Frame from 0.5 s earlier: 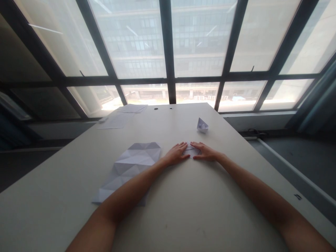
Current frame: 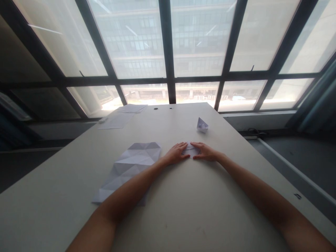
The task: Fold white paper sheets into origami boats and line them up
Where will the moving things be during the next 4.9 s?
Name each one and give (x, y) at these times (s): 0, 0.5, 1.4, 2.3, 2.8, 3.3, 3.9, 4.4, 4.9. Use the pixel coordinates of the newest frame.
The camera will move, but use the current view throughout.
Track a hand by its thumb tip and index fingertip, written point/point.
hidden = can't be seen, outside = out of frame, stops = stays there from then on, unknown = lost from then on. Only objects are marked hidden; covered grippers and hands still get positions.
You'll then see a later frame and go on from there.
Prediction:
right hand: (193, 158)/(190, 143) (193, 159)/(190, 143) (193, 150)/(192, 149) (194, 145)/(193, 146) (194, 147)/(193, 146) (191, 151)/(188, 144) (195, 148)/(192, 141) (191, 152)/(188, 144) unknown

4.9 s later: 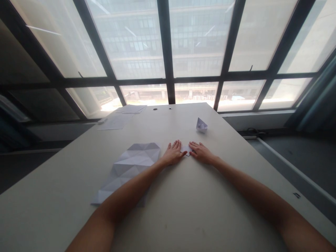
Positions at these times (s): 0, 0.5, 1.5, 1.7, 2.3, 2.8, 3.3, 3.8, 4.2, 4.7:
left hand: (187, 152)/(183, 143) (184, 151)/(185, 145) (188, 152)/(191, 149) (186, 150)/(187, 148) (185, 151)/(189, 147) (188, 154)/(192, 150) (186, 152)/(190, 146) stops

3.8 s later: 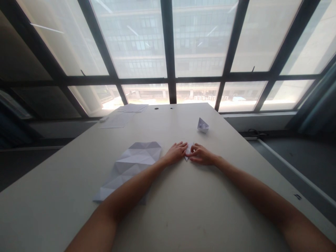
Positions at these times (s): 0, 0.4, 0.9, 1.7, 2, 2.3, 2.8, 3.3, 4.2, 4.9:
right hand: (190, 160)/(185, 157) (189, 159)/(185, 158) (195, 147)/(192, 145) (191, 154)/(188, 154) (189, 161)/(186, 161) (189, 163)/(185, 162) (190, 155)/(189, 157) (193, 149)/(191, 147) (192, 151)/(189, 149) (190, 161)/(186, 159)

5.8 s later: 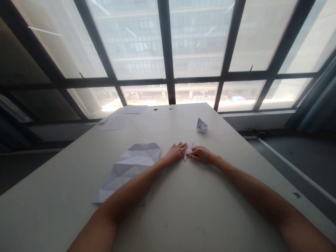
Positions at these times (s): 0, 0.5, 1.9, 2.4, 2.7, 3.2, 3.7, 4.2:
right hand: (190, 156)/(190, 159) (196, 148)/(193, 145) (192, 152)/(190, 149) (192, 150)/(191, 146) (194, 149)/(192, 144) (192, 147)/(189, 146) (190, 154)/(187, 153) (189, 154)/(187, 144)

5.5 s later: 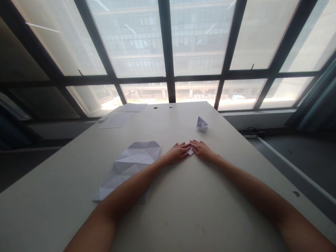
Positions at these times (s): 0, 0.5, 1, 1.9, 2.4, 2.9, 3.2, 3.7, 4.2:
left hand: (189, 155)/(194, 147) (187, 152)/(192, 149) (188, 153)/(192, 151) (189, 153)/(187, 145) (188, 154)/(187, 145) (189, 154)/(187, 146) (188, 153)/(187, 145) (189, 148)/(186, 151) (189, 146)/(184, 153)
right hand: (192, 149)/(188, 143) (189, 153)/(187, 143) (189, 150)/(188, 143) (190, 153)/(189, 144) (190, 152)/(191, 145) (192, 151)/(194, 146) (191, 149)/(194, 147) (189, 146)/(193, 150) (189, 147)/(194, 152)

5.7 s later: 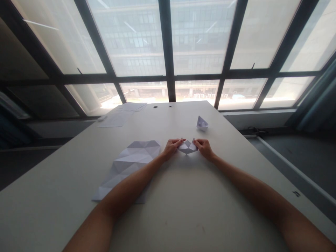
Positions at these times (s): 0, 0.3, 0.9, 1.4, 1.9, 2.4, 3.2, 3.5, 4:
white paper origami boat: (187, 147) (189, 143) (189, 139) (186, 138) (182, 143) (188, 149) (188, 149) (188, 146) (187, 150)
left hand: (183, 140)/(186, 141) (182, 138)/(183, 138) (177, 135)/(176, 138) (180, 138)/(177, 134) (183, 141)/(181, 137) (187, 145)/(187, 147) (187, 144)/(183, 153) (188, 145)/(182, 153) (187, 144)/(182, 150)
right hand: (193, 141)/(196, 148) (197, 137)/(198, 144) (202, 136)/(202, 139) (198, 138)/(198, 140) (189, 148)/(189, 150) (187, 146)/(191, 152) (187, 149)/(189, 153) (187, 150)/(187, 154) (186, 156)/(189, 158)

